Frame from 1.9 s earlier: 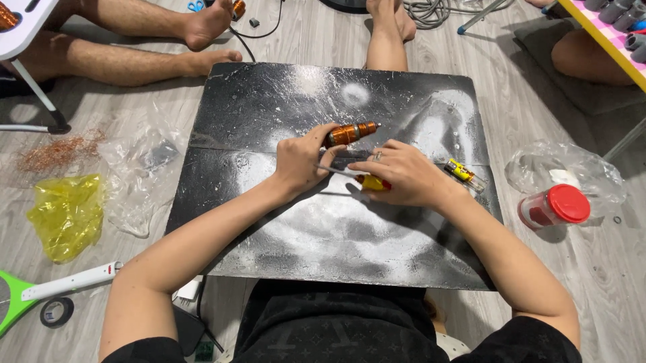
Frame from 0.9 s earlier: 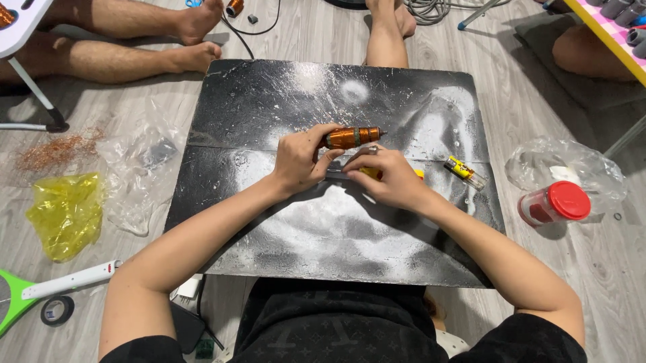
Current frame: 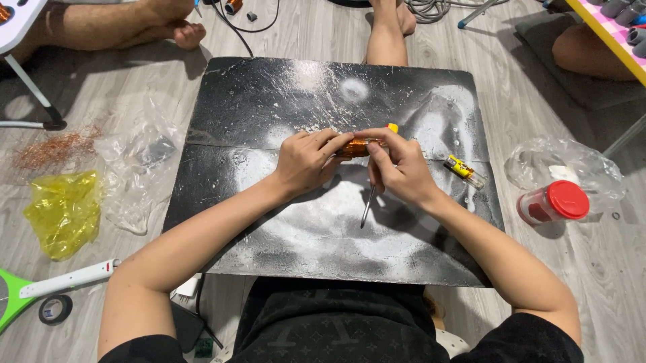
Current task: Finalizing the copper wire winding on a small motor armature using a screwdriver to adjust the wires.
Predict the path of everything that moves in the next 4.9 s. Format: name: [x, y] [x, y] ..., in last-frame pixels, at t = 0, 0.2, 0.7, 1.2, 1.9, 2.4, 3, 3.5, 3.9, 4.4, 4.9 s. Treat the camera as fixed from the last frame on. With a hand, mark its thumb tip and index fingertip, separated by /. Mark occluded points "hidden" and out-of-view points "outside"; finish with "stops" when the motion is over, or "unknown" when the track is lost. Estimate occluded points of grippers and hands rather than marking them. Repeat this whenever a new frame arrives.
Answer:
copper-wound motor armature: [355, 147] [353, 143] [342, 129] [366, 177] [346, 129] [369, 173] [364, 153] [359, 152] [362, 149] [351, 138] [353, 148]
red and yellow screwdriver: [378, 168] [377, 164] [377, 149] [373, 134] [367, 178] [368, 142] [374, 161] [377, 157] [378, 158] [372, 168] [365, 164]
left hand: [347, 154]/[351, 134] [345, 151]/[349, 132] [339, 146]/[335, 120] [356, 181]/[364, 160] [341, 148]/[340, 119] [355, 174]/[369, 158] [349, 158]/[358, 141] [344, 152]/[354, 136] [345, 154]/[352, 140] [335, 148]/[347, 132] [344, 161]/[341, 137]
right hand: [371, 147]/[352, 136] [357, 165]/[340, 160] [357, 157]/[345, 158] [368, 146]/[366, 144] [358, 159]/[356, 151] [370, 148]/[372, 147] [370, 144]/[375, 150] [371, 146]/[362, 142] [376, 145]/[361, 136] [369, 156]/[351, 152] [363, 159]/[359, 148]

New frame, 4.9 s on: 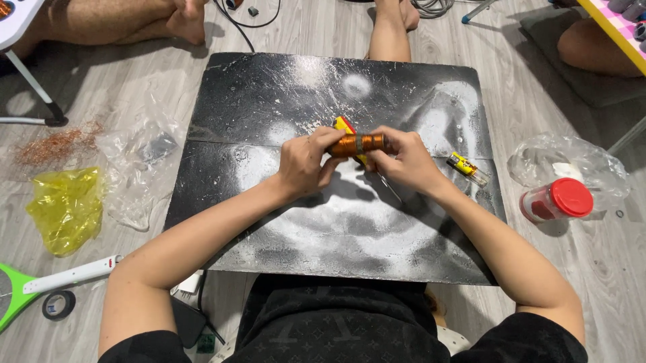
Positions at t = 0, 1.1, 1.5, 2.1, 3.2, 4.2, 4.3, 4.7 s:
copper-wound motor armature: [355, 145] [356, 133] [370, 172] [366, 156] [356, 141] [365, 155] stops
red and yellow screwdriver: [367, 161] [376, 177] [360, 156] [370, 144] [349, 176] [360, 139] [361, 139] [370, 138]
left hand: [346, 158]/[343, 134] [345, 148]/[344, 128] [352, 173]/[359, 155] [354, 156]/[360, 146] [346, 156]/[341, 134] [353, 159]/[363, 145] stops
right hand: [365, 156]/[361, 145] [362, 160]/[359, 162] [366, 164]/[361, 157] [372, 144]/[374, 145] [356, 165]/[348, 164] [373, 143]/[379, 147] stops

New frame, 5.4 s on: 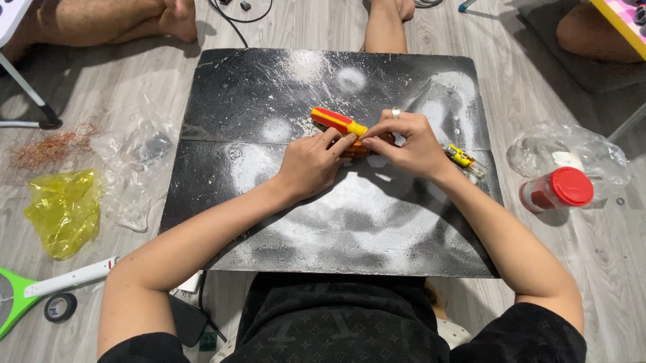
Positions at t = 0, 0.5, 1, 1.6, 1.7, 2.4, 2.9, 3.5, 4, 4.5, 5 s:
copper-wound motor armature: [356, 147] [358, 147] [355, 145] [349, 127] [349, 128] [359, 156] [358, 154] [361, 158] [357, 152] [339, 115] [360, 152]
red and yellow screwdriver: [364, 132] [368, 133] [374, 125] [353, 156] [352, 149] [348, 137] [357, 131] [363, 133] [364, 121] [352, 157] [356, 137]
left hand: [347, 157]/[357, 136] [347, 156]/[357, 134] [342, 154]/[353, 132] [342, 144]/[346, 113] [341, 146]/[345, 113] [347, 167]/[357, 140] [345, 166]/[354, 139] [346, 168]/[357, 143] [342, 162]/[350, 138] [330, 133]/[330, 108] [347, 163]/[356, 136]
right hand: [363, 138]/[363, 138] [371, 138]/[369, 133] [372, 142]/[351, 133] [357, 156]/[352, 153] [359, 150]/[359, 145] [362, 155]/[354, 153] [367, 136]/[359, 136] [368, 140]/[366, 137] [378, 137]/[371, 134] [353, 168]/[337, 164] [363, 148]/[362, 145]

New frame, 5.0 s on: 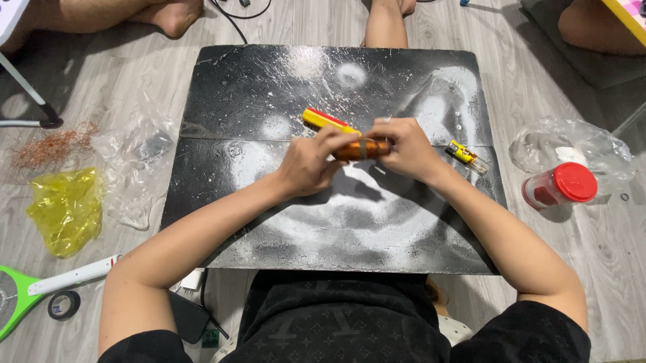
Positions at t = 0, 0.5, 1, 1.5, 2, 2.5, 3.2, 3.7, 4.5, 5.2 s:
copper-wound motor armature: [360, 149] [364, 157] [360, 158] [350, 154] [347, 149] [343, 137] [340, 128] [352, 138] [351, 159] [337, 144]
red and yellow screwdriver: [356, 134] [363, 120] [359, 132] [352, 130] [354, 128] [345, 119] [345, 120] [334, 125] [378, 96] [390, 88]
left hand: [348, 161]/[356, 133] [356, 165]/[365, 143] [354, 168]/[353, 150] [354, 166]/[353, 137] [348, 160]/[353, 133] [344, 152]/[349, 136] [340, 149]/[345, 138] [347, 156]/[350, 151] [349, 175]/[347, 174] [334, 162]/[333, 162]
right hand: [364, 145]/[363, 142] [367, 136]/[372, 136] [358, 165]/[365, 149] [358, 159]/[359, 149] [360, 150]/[358, 145] [355, 153]/[359, 149] [362, 153]/[359, 150] [358, 149]/[357, 149] [380, 134]/[364, 110] [391, 117]/[383, 109]

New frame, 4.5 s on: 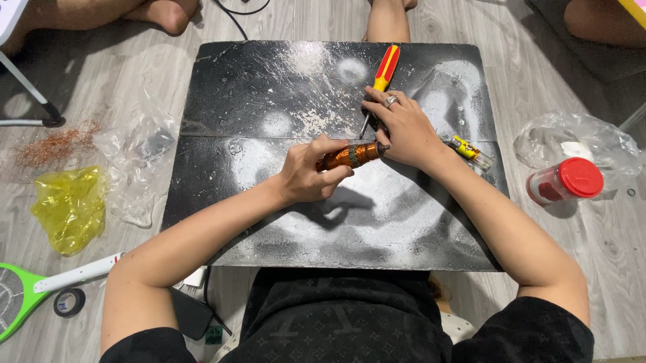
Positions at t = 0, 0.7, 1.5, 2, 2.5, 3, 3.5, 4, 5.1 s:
copper-wound motor armature: [352, 155] [338, 140] [350, 162] [344, 155] [347, 161] [339, 150] [342, 152] [333, 138] [322, 111]
red and yellow screwdriver: [380, 91] [392, 83] [410, 71] [404, 79] [410, 75] [411, 82] [419, 84] [437, 65] [419, 92]
left hand: [350, 171]/[349, 170] [335, 158]/[335, 158] [343, 171]/[345, 175] [343, 169]/[343, 172] [343, 171]/[345, 173] [333, 160]/[335, 162] [333, 160]/[338, 163] [332, 154]/[325, 149] [324, 114]/[316, 102]
right hand: [382, 130]/[366, 105] [393, 112]/[385, 104] [407, 93]/[398, 75] [402, 102]/[387, 95] [400, 92]/[392, 87] [419, 95]/[404, 93] [401, 93]/[401, 90] [429, 87]/[418, 70] [364, 146]/[353, 135]

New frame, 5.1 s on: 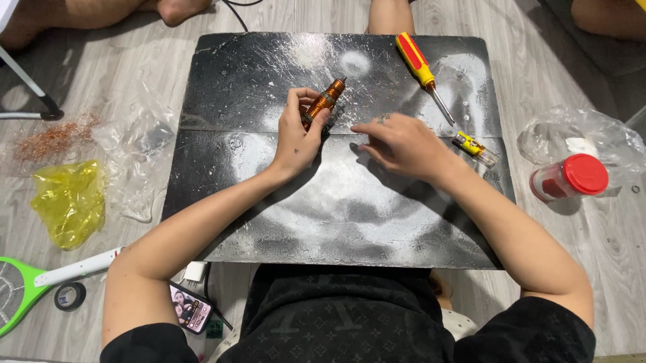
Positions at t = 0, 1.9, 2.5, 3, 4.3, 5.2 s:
copper-wound motor armature: [323, 104] [370, 138] [350, 144] [356, 146] [345, 119] [349, 132]
left hand: [326, 107]/[318, 95] [372, 149]/[369, 120] [358, 158]/[356, 132] [359, 159]/[360, 131] [344, 128]/[349, 109] [353, 146]/[342, 131]
right hand: [366, 140]/[355, 130] [386, 124]/[386, 123] [359, 131]/[364, 131] [364, 120]/[362, 122] [358, 138]/[358, 140] [358, 138]/[358, 139]

